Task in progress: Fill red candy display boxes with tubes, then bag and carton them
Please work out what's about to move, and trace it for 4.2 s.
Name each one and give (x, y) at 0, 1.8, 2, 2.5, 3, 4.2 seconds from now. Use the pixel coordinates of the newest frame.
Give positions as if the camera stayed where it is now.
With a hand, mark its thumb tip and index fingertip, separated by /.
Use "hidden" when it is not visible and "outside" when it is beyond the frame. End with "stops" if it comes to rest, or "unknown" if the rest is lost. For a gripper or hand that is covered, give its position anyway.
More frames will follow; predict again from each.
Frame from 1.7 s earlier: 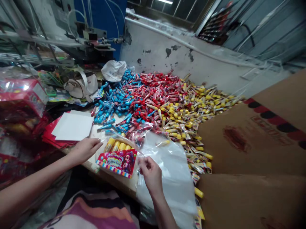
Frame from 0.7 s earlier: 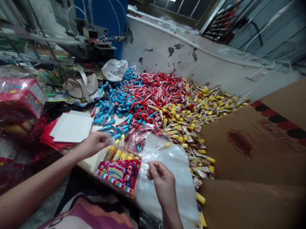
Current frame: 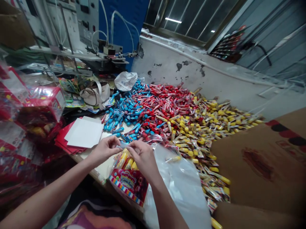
left hand: (125, 150)/(119, 147) (115, 145)/(112, 145) (114, 145)/(112, 146) (125, 192)/(128, 180) (123, 182)/(118, 183) (127, 186)/(142, 165)
right hand: (127, 146)/(126, 149) outside/(185, 222) (146, 161)/(148, 151) (146, 157)/(142, 159) (144, 165)/(140, 167) (124, 209)/(121, 196)

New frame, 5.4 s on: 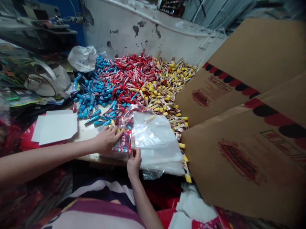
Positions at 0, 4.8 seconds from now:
right hand: (132, 149)/(131, 151) (203, 228)/(196, 223)

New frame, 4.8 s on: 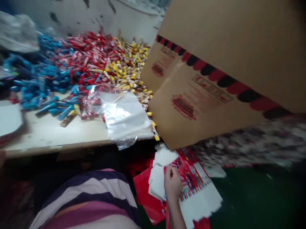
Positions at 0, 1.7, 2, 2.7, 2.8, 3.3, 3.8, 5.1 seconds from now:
red and white foldable display box blank: (187, 181) hidden (79, 86) (75, 111) (72, 112) (51, 101) outside (64, 119)

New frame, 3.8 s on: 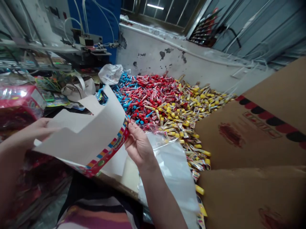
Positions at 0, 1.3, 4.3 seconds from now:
red and white foldable display box blank: (91, 137) (112, 152) (114, 157)
right hand: (127, 125)/(128, 122) (120, 151)/(118, 149) (129, 158)/(128, 143)

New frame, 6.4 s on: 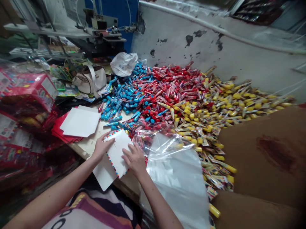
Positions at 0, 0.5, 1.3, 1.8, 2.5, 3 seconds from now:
left hand: (114, 138)/(110, 133) (114, 148)/(111, 141) (112, 147)/(108, 137) (111, 147)/(110, 139) (114, 157)/(114, 151) (113, 155)/(114, 150)
right hand: (124, 155)/(123, 150) (120, 147)/(126, 137) (117, 145)/(128, 139) (126, 145)/(126, 139) (124, 160)/(131, 146) (124, 161)/(127, 148)

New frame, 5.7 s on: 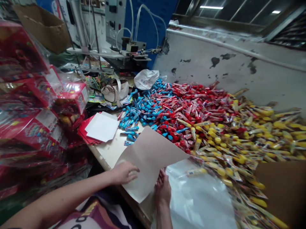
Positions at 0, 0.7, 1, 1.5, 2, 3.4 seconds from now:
red cardboard insert: hidden (88, 131) (92, 131) (103, 120) (150, 147) (129, 181)
left hand: (135, 175)/(140, 170) (100, 141)/(102, 139) (101, 136)/(101, 137) (84, 117)/(84, 117) (131, 136)/(128, 126) (128, 162)/(128, 152)
right hand: (166, 173)/(159, 169) (155, 187)/(157, 181) (153, 188)/(155, 182) (149, 185)/(153, 174) (161, 165)/(172, 156) (148, 179)/(148, 173)

